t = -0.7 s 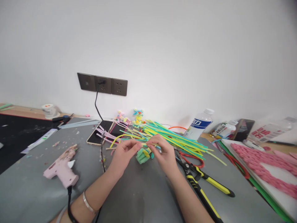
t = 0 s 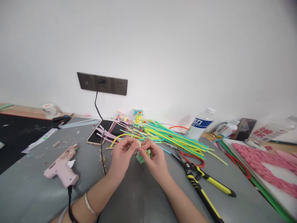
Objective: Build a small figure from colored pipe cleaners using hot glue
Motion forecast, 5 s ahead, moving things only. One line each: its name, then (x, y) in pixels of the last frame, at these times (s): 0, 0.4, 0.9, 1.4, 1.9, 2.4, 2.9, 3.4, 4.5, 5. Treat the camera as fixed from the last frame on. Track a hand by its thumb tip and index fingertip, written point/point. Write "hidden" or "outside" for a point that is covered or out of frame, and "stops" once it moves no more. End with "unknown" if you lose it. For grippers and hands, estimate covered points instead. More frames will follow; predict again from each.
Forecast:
black and yellow cutters: (194, 174) (194, 174) (194, 174) (194, 174) (197, 178) (194, 187) (167, 183) (170, 188) (183, 167) (185, 165)
short light green pipe cleaner: (139, 144) (146, 143) (146, 146) (152, 143) (152, 143) (154, 144) (158, 150) (160, 154) (142, 167) (142, 167)
left hand: (140, 141)/(138, 147) (141, 141)/(141, 148) (145, 146)/(143, 153) (145, 147)/(143, 152) (147, 148)/(143, 153) (148, 150)/(146, 153) (150, 154)/(145, 157) (153, 158)/(148, 163) (152, 155)/(150, 161) (146, 146)/(146, 151)
right hand: (139, 147)/(142, 154) (149, 141)/(146, 144) (149, 144)/(147, 148) (185, 178)/(193, 158) (207, 196)/(212, 172) (200, 205)/(194, 187) (170, 198)/(165, 187) (174, 208)/(169, 184) (181, 170)/(181, 162) (143, 150)/(143, 148)

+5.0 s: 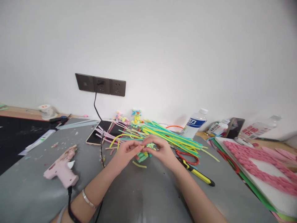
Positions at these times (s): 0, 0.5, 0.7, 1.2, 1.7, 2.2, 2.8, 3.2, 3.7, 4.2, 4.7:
left hand: (145, 146)/(144, 150) (148, 148)/(146, 154) (147, 150)/(145, 155) (147, 147)/(144, 154) (143, 147)/(143, 153) (144, 147)/(143, 152) (145, 146)/(144, 155) (145, 147)/(141, 158) (143, 146)/(140, 156) (141, 146)/(140, 156) (145, 147)/(143, 156)
right hand: (143, 149)/(142, 148) (146, 151)/(146, 152) (146, 152)/(146, 153) (147, 150)/(147, 152) (147, 151)/(145, 152) (147, 150)/(146, 154) (147, 149)/(147, 152) (145, 150)/(145, 152) (144, 153)/(142, 153) (144, 154)/(140, 154) (146, 151)/(144, 146)

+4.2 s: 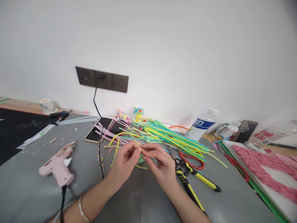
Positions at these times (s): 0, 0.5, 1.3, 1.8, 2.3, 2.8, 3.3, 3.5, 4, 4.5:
short light green pipe cleaner: (141, 167) (141, 167) (139, 167) (138, 166) (137, 162) (149, 150) (154, 151) (154, 148) (152, 149) (157, 149)
tiny light green pipe cleaner ball: (141, 148) hidden hidden hidden (136, 184) stops
left hand: (141, 147)/(140, 157) (145, 148)/(143, 158) (145, 179)/(142, 181) (139, 187)/(131, 188) (141, 147)/(138, 156) (143, 150)/(141, 151) (147, 151)/(143, 152) (148, 154)/(144, 156) (148, 156)/(146, 159) (147, 150)/(144, 153)
right hand: (144, 155)/(140, 155) (147, 152)/(144, 147) (145, 152)/(143, 157) (142, 168)/(140, 170) (143, 161)/(140, 165) (148, 151)/(148, 151) (150, 150)/(150, 152) (153, 149)/(152, 149) (152, 147)/(150, 150) (156, 149)/(155, 150)

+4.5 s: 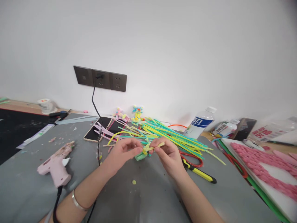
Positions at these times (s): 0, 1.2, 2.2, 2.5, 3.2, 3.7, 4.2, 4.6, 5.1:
left hand: (146, 148)/(142, 151) (145, 146)/(141, 151) (149, 152)/(143, 158) (146, 144)/(142, 148) (148, 155)/(142, 159) (145, 147)/(144, 152) (145, 148)/(142, 151) (144, 146)/(143, 151) (144, 150)/(142, 154)
right hand: (154, 147)/(153, 148) (150, 148)/(150, 148) (150, 145)/(150, 148) (148, 147)/(150, 148) (147, 150)/(147, 151) (150, 146)/(152, 147) (147, 150)/(150, 150) stops

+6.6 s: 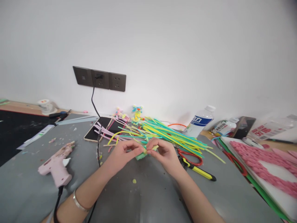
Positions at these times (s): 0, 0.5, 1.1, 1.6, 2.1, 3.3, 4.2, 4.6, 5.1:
black and yellow cutters: (185, 163) (185, 163) (185, 163) (185, 163) (185, 163) (193, 178) (172, 195) (171, 197) (171, 198)
short light green pipe cleaner: (152, 149) (153, 149) (153, 150) (153, 149) (153, 147) (148, 147) (155, 154) (156, 154) (157, 156)
left hand: (145, 149)/(144, 153) (143, 150)/(144, 150) (143, 150)/(145, 152) (143, 151)/(144, 153) (146, 152)/(143, 157) (146, 151)/(145, 155) (152, 160)/(149, 166) stops
right hand: (146, 150)/(148, 151) (146, 151)/(148, 153) (146, 152)/(148, 154) (146, 152)/(147, 153) (146, 151)/(148, 153) (195, 189)/(195, 176) (173, 216)/(165, 197) (173, 219)/(162, 198) (173, 221)/(163, 200)

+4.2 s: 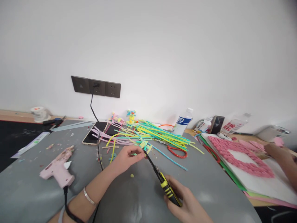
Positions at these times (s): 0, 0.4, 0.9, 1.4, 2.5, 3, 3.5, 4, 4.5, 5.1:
green and yellow pipe cleaner figure: (143, 147) (143, 147) (143, 147) (143, 147) (143, 147) (143, 147) (137, 151) (139, 153) (137, 144) (128, 135)
black and yellow cutters: (164, 181) (163, 183) (164, 185) (162, 184) (169, 160) stops
tiny light green pipe cleaner ball: hidden hidden hidden hidden (127, 136) (125, 150) (124, 164) hidden hidden hidden
left hand: (147, 154)/(144, 160) (145, 154)/(145, 160) (146, 155)/(145, 161) (145, 156)/(146, 161) (136, 145)/(130, 144) (132, 161)/(130, 157) (133, 151)/(131, 152) (138, 153)/(137, 152) (139, 145)/(137, 140) (129, 134)/(130, 135)
right hand: (166, 198)/(159, 185) (166, 201)/(157, 187) (166, 204)/(158, 189) (164, 204)/(157, 189) (168, 164)/(169, 151) (145, 158)/(144, 148) (141, 153)/(140, 148) (141, 153)/(139, 147) (141, 147)/(142, 141) (136, 153)/(133, 150)

